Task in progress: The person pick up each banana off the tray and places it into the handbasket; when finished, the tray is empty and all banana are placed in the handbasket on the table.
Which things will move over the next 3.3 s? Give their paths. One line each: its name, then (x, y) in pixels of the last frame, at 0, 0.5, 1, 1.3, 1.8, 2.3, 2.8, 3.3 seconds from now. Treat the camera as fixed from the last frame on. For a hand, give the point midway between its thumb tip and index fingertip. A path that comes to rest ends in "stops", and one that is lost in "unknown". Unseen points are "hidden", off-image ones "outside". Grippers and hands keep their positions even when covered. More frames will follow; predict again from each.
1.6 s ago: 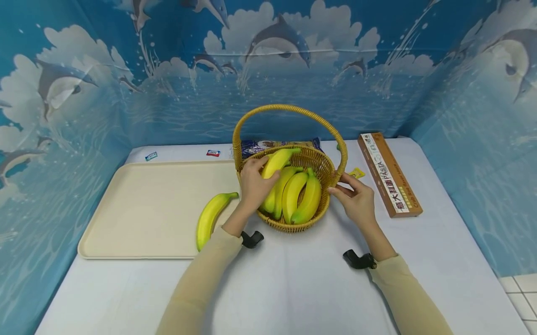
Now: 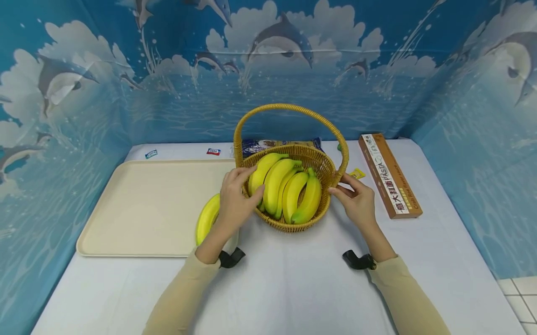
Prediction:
yellow banana: (206, 217) (206, 217) (206, 217) (206, 217) (208, 216) (218, 203) (279, 176) (292, 180)
left hand: (268, 176) (205, 188) (211, 196) (220, 204) (219, 206) (232, 194) (292, 168) (305, 173)

